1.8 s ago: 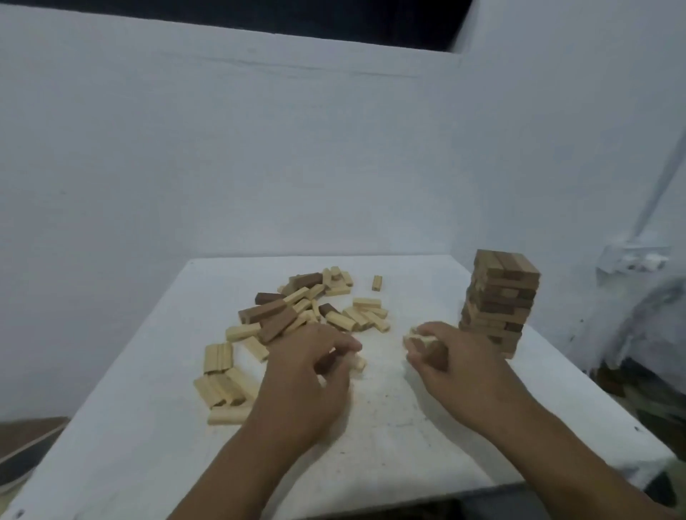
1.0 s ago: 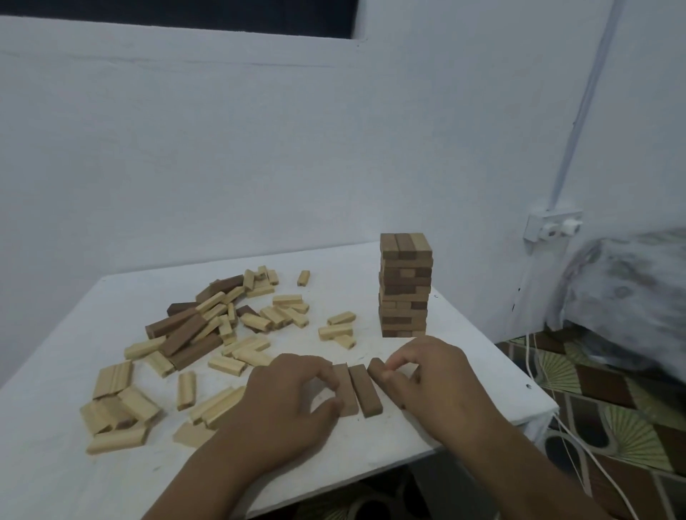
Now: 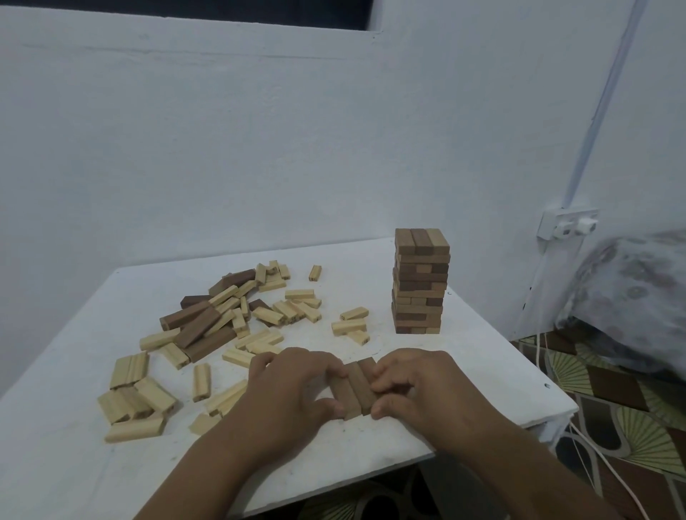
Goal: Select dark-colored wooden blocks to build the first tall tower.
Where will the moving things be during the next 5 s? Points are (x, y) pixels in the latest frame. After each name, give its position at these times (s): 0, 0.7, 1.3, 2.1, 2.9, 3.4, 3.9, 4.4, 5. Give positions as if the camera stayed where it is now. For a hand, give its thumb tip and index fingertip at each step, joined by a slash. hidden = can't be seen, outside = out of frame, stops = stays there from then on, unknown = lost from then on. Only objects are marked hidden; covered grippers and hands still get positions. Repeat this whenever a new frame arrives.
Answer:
brown wooden block: (344, 395) (342, 400) (355, 414) (425, 240) stops
brown wooden block: (361, 387) (358, 386) (358, 395) (422, 226) stops
brown wooden block: (372, 372) (369, 374) (360, 379) (418, 217) (419, 223) stops
left hand: (349, 400)/(347, 366) (344, 394)/(352, 376) (327, 426)/(342, 391) (395, 253)/(376, 205) (409, 210)/(383, 197) (398, 217)/(436, 223) (395, 211)/(426, 213) (304, 240)/(313, 229) (213, 266)/(226, 259)
right hand: (367, 408)/(363, 391) (341, 429)/(364, 400) (376, 428)/(379, 380) (445, 246)/(462, 215) (479, 213)/(472, 200) (474, 214)/(432, 219) (485, 215)/(447, 215) (333, 227)/(331, 203) (250, 285)/(225, 282)

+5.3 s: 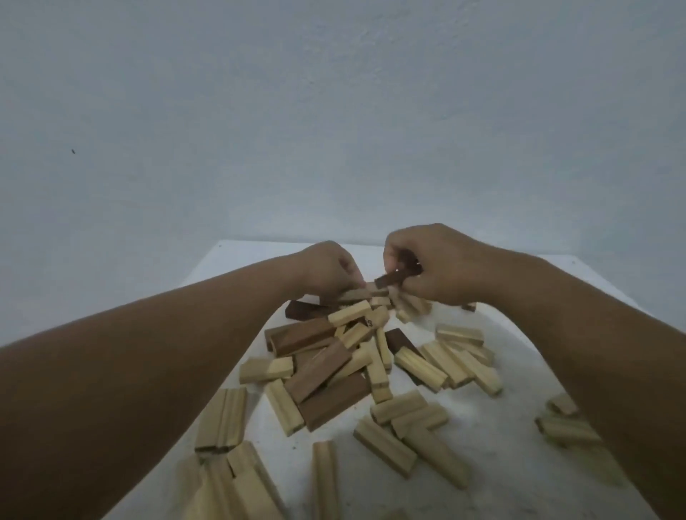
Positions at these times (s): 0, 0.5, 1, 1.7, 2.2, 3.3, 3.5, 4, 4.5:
tan wooden block: (362, 294) (349, 300) (418, 367) outside outside outside outside outside outside
tan wooden block: hidden hidden (512, 368) outside outside outside outside outside outside
dark brown wooden block: (398, 276) (380, 289) (562, 375) outside outside outside outside outside outside
left hand: (362, 283)/(360, 291) (345, 303)/(350, 299) (428, 357)/(438, 314) outside outside outside outside outside outside
right hand: (407, 282)/(392, 274) (377, 307)/(363, 288) (506, 367)/(518, 378) outside outside unknown

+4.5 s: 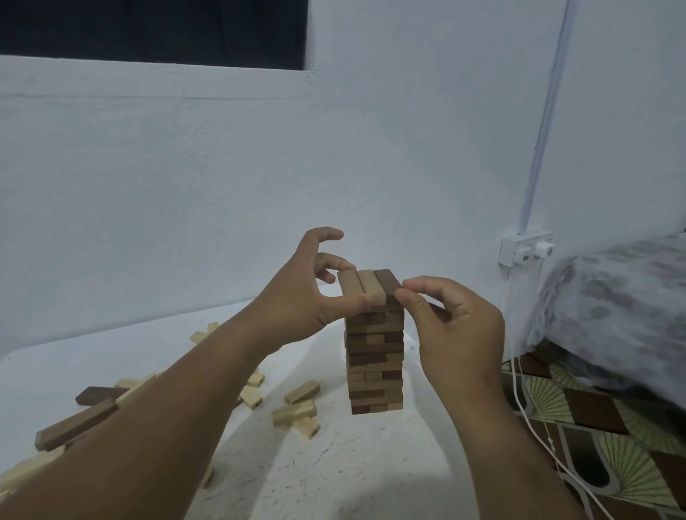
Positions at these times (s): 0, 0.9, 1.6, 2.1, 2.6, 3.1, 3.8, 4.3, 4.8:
reddish brown wooden block: (85, 455) (85, 455) (85, 455) (85, 455) (71, 465) outside (205, 511) outside outside
reddish brown wooden block: (106, 473) (106, 473) (106, 473) (106, 473) (95, 490) (154, 507) outside outside outside
reddish brown wooden block: hidden hidden hidden (64, 428) (64, 428) (56, 433) (287, 500) (284, 491) (281, 500)
left hand: (374, 300)/(343, 235) (374, 298)/(345, 230) (298, 323)/(273, 250) (28, 486)/(37, 461) (56, 476)/(52, 470) outside (202, 492)/(207, 438) outside/(253, 485) outside/(258, 503)
right hand: (403, 288)/(406, 283) (398, 291)/(402, 282) (333, 308)/(334, 305) (136, 466)/(119, 447) (119, 481)/(99, 495) (80, 433)/(54, 419) (238, 517)/(262, 482) (277, 509)/(269, 499) outside

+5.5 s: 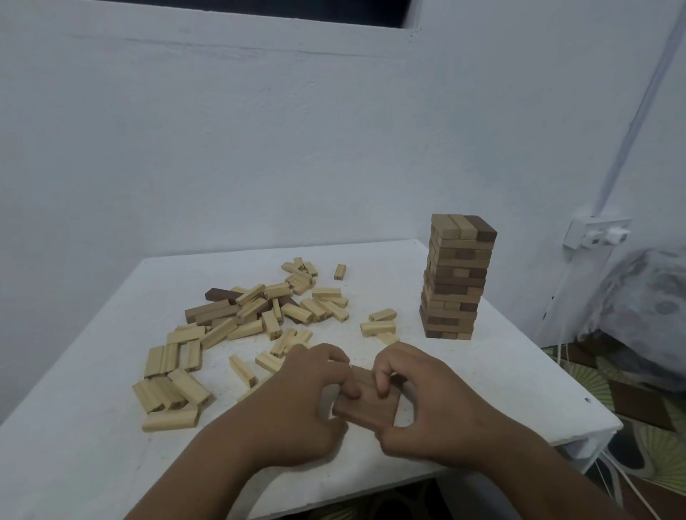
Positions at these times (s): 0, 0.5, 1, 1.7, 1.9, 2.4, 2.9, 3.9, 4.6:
reddish brown wooden block: (362, 413) (368, 409) (443, 237) (470, 218) stops
reddish brown wooden block: (368, 395) (369, 390) (439, 222) (465, 211) stops
reddish brown wooden block: (368, 377) (371, 374) (436, 210) (460, 205) stops
dark brown wooden block: (222, 295) (222, 295) (222, 295) (222, 295) (222, 295) (222, 295) (216, 290) (203, 279) (203, 286)
left hand: (348, 417)/(360, 396) (355, 417)/(352, 371) (420, 246)/(383, 192) (447, 224)/(424, 183) (447, 226)/(422, 181) (428, 218)/(400, 160) (231, 312)/(238, 304) (199, 287)/(200, 276) (204, 293)/(203, 274)
right hand: (380, 435)/(381, 392) (388, 425)/(389, 369) (463, 252)/(476, 220) (489, 221)/(509, 194) (488, 223)/(510, 197) (481, 208)/(497, 180) (292, 298)/(285, 294) (269, 307)/(251, 293) (277, 301)/(269, 299)

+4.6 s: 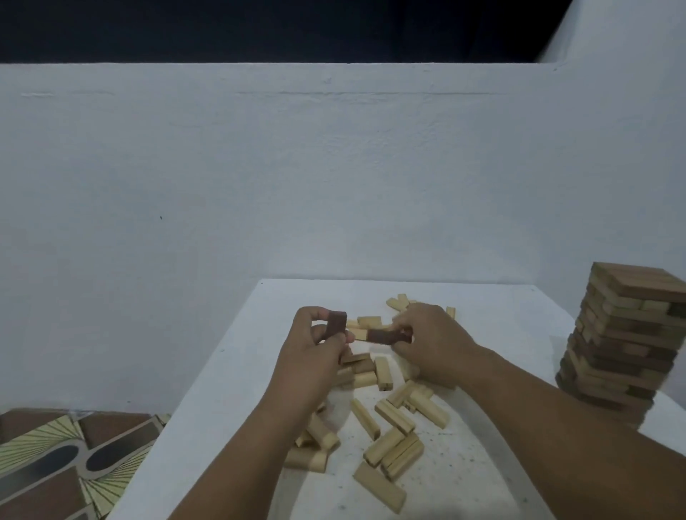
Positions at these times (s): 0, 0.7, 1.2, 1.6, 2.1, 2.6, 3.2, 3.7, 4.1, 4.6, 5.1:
dark brown wooden block: (336, 325) (496, 458) (507, 459) (511, 465) (511, 461) (572, 350) (634, 261) (621, 266) stops
dark brown wooden block: (386, 337) (561, 478) (561, 478) (550, 475) (550, 473) (623, 357) (673, 263) (656, 270) stops
dark brown wooden block: hidden (585, 462) (557, 463) (558, 471) (561, 471) (635, 351) outside (683, 273) outside stops
left hand: (339, 333)/(339, 314) (524, 443)/(507, 409) (533, 495)/(522, 432) (542, 500)/(531, 446) (543, 501)/(534, 420) (600, 388)/(583, 300) (660, 281)/(639, 214) (648, 282)/(625, 211) (671, 276)/(622, 190) (403, 355)/(416, 337) (305, 356)/(325, 350)
right hand: (395, 345)/(387, 341) (581, 473)/(575, 434) (557, 467)/(547, 442) (552, 508)/(536, 445) (556, 510)/(564, 477) (662, 396)/(676, 390) outside outside outside (496, 369)/(482, 353) (366, 358)/(347, 338)

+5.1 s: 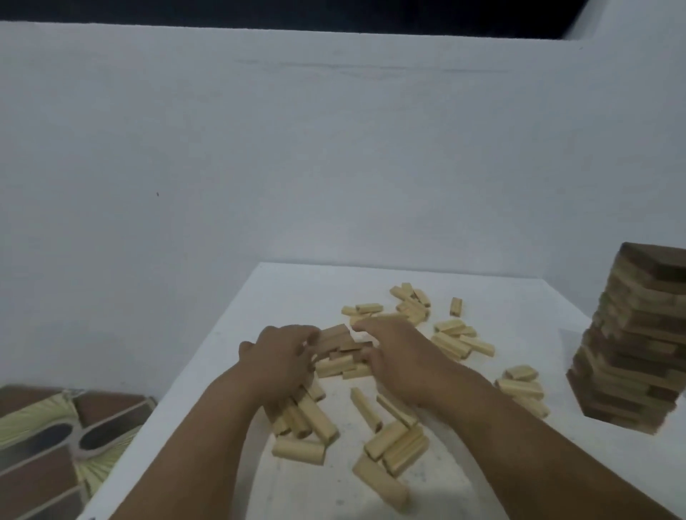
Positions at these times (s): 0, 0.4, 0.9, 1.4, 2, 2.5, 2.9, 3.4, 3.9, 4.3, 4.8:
brown wooden block: (332, 335) (331, 338) (341, 346) (363, 356) (445, 414) (530, 475) (534, 484) (552, 504) (589, 471) outside outside
brown wooden block: hidden hidden (350, 360) (430, 402) (577, 479) (563, 476) (556, 477) (561, 485) (590, 445) outside outside
brown wooden block: hidden hidden (407, 345) (535, 444) (614, 496) (604, 486) (575, 464) (568, 465) (594, 428) outside outside
left hand: (304, 342)/(325, 337) (329, 340)/(323, 344) (320, 354)/(345, 342) (378, 363)/(368, 358) (574, 453)/(572, 464) (522, 451)/(542, 436) (517, 453)/(556, 434) (548, 518)/(543, 472) (564, 483)/(542, 398) (685, 324)/(631, 237) (668, 258)/(621, 195)
right hand: (368, 347)/(348, 325) (365, 353)/(346, 342) (412, 349)/(408, 331) (540, 463)/(543, 466) outside/(619, 511) outside/(604, 507) (574, 516)/(573, 485) outside/(590, 504) (637, 512)/(651, 455) outside outside

